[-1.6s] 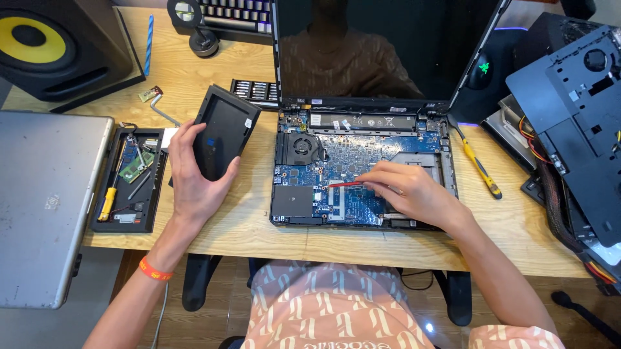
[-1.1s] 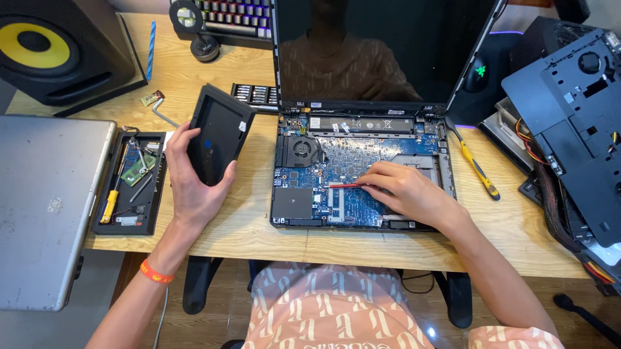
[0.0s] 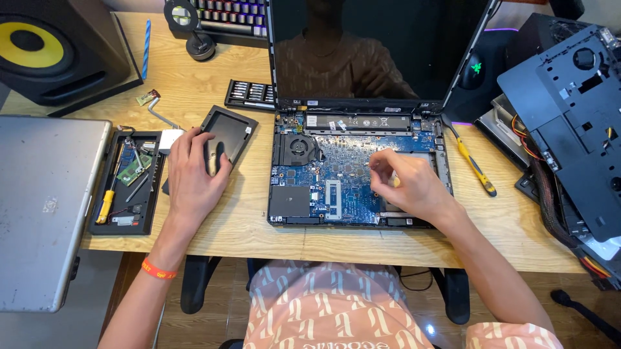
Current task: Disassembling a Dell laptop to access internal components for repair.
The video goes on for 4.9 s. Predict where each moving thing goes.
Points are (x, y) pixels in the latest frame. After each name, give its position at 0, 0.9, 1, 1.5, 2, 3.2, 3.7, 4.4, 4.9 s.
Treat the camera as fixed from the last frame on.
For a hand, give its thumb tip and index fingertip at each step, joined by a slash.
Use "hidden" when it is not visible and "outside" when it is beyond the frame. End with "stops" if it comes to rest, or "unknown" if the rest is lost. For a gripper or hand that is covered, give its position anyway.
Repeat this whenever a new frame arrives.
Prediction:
thin red precision screwdriver: (372, 168) (369, 159) (366, 157) (334, 178) (335, 186) (339, 202) hidden hidden (333, 194)
left hand: (224, 157)/(207, 135) (313, 167)/(314, 155) (316, 173)/(320, 159) (313, 178)/(320, 167) (312, 178)/(319, 164) (328, 203)/(335, 192) (332, 211)/(335, 200) (331, 211)/(330, 199) (330, 209)/(328, 194)
right hand: (371, 176)/(373, 166) (372, 175)/(368, 151) (372, 174)/(369, 149) (341, 170)/(332, 179) (336, 189)/(334, 198) (338, 210)/(331, 205) (336, 217)/(344, 208) (344, 214)/(342, 203) (336, 202)/(330, 194)

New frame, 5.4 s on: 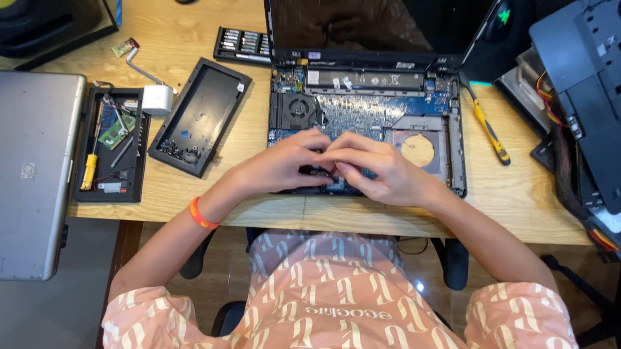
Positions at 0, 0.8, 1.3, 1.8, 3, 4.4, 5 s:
thin red precision screwdriver: (333, 168) (334, 172) (339, 169) (353, 131) (352, 143) (324, 171) (324, 173)
left hand: (330, 185)/(334, 173) (331, 188)/(332, 173) (333, 186)/(334, 172) (301, 138)/(291, 128) (201, 76)/(197, 55) (204, 65)/(201, 59) (202, 61)/(205, 56)
right hand: (340, 170)/(320, 160) (337, 178)/(329, 170) (344, 168)/(334, 167) (375, 124)/(360, 125) (366, 135)/(354, 137) (335, 166)/(324, 168) (329, 172)/(319, 171)

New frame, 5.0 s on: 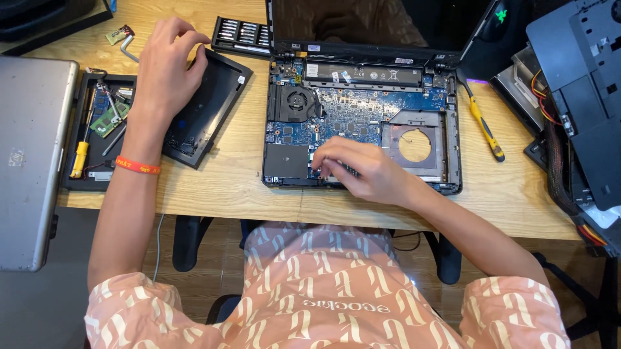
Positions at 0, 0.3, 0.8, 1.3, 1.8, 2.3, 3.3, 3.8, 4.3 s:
left hand: (198, 51)/(201, 46) (258, 90)/(265, 81) (311, 177)/(316, 166) (310, 176)/(314, 169) (308, 176)/(315, 169) (308, 186)/(316, 175) (311, 184)/(308, 173) (314, 183)/(311, 167) (308, 180)/(308, 171)
right hand: (326, 166)/(317, 164) (325, 168)/(316, 165) (322, 173)/(308, 161) (324, 167)/(311, 157) (320, 174)/(310, 158) (316, 180)/(306, 175) (316, 177)/(315, 165) (317, 173)/(313, 162) (315, 181)/(293, 163)

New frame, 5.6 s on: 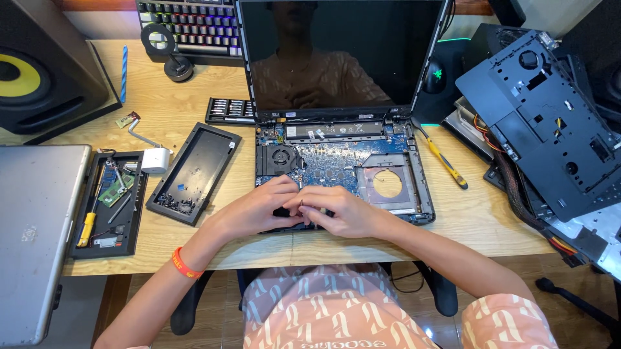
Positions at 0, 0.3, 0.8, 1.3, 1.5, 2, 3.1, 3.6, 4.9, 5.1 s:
left hand: (300, 224)/(298, 214) (296, 222)/(293, 214) (298, 223)/(303, 214) (301, 223)/(301, 211) (299, 224)/(289, 212) (298, 223)/(289, 213) (297, 222)/(301, 213) (302, 223)/(299, 214) (196, 137)/(194, 129) (203, 139)/(200, 134)
right hand: (305, 212)/(289, 207) (309, 210)/(288, 206) (302, 212)/(297, 209) (303, 210)/(296, 201) (304, 210)/(290, 180) (303, 215)/(293, 197) (302, 210)/(292, 206) (302, 209)/(296, 208) (313, 197)/(306, 197) (312, 199)/(304, 199)

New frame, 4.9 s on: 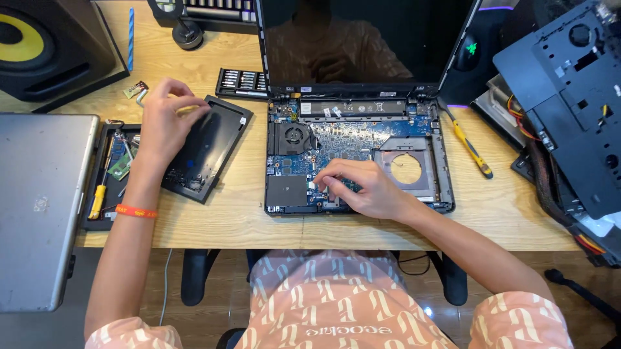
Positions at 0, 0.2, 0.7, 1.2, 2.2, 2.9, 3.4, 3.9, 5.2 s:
thin red precision screwdriver: (323, 184) (324, 186) (321, 187) (317, 184) (281, 143) (282, 146) (278, 153) stops
left hand: (205, 112)/(203, 104) (213, 114)/(210, 109) (214, 109)/(211, 103) (212, 104)/(207, 100) (268, 159)/(271, 153) (268, 162)/(272, 157) (270, 180)/(274, 164) (275, 178)/(276, 166) (276, 177)/(281, 157)
right hand: (327, 182)/(320, 182) (326, 185)/(318, 184) (326, 188)/(318, 185) (325, 184)/(315, 181) (275, 151)/(276, 154) (276, 152)/(276, 156) (276, 163)/(265, 158) (271, 163)/(275, 156) (273, 164)/(270, 154)

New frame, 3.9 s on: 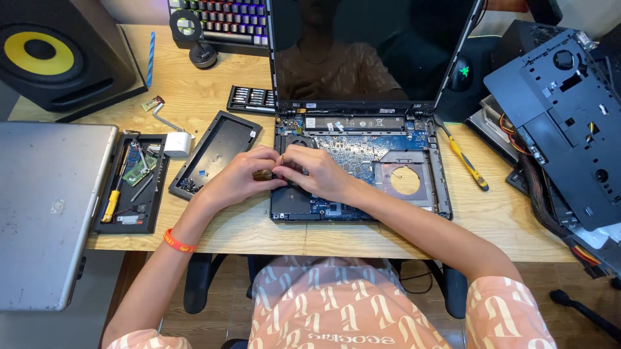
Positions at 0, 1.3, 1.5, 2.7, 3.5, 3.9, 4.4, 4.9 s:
thin red precision screwdriver: (284, 164) (285, 160) (287, 161) (290, 164) (295, 167) (304, 160) (306, 158) (301, 163)
left hand: (282, 187)/(283, 175) (283, 186)/(288, 168) (284, 186)/(286, 172) (281, 187)/(285, 175) (282, 186)/(284, 176) (281, 177)/(277, 171) (221, 121)/(214, 119) (227, 123)/(220, 118)
right hand: (279, 172)/(283, 166) (281, 173)/(278, 164) (284, 171)/(280, 167) (287, 171)/(280, 171) (289, 172)/(284, 169) (291, 157)/(288, 167) (295, 153)/(293, 166) (292, 161)/(291, 170)

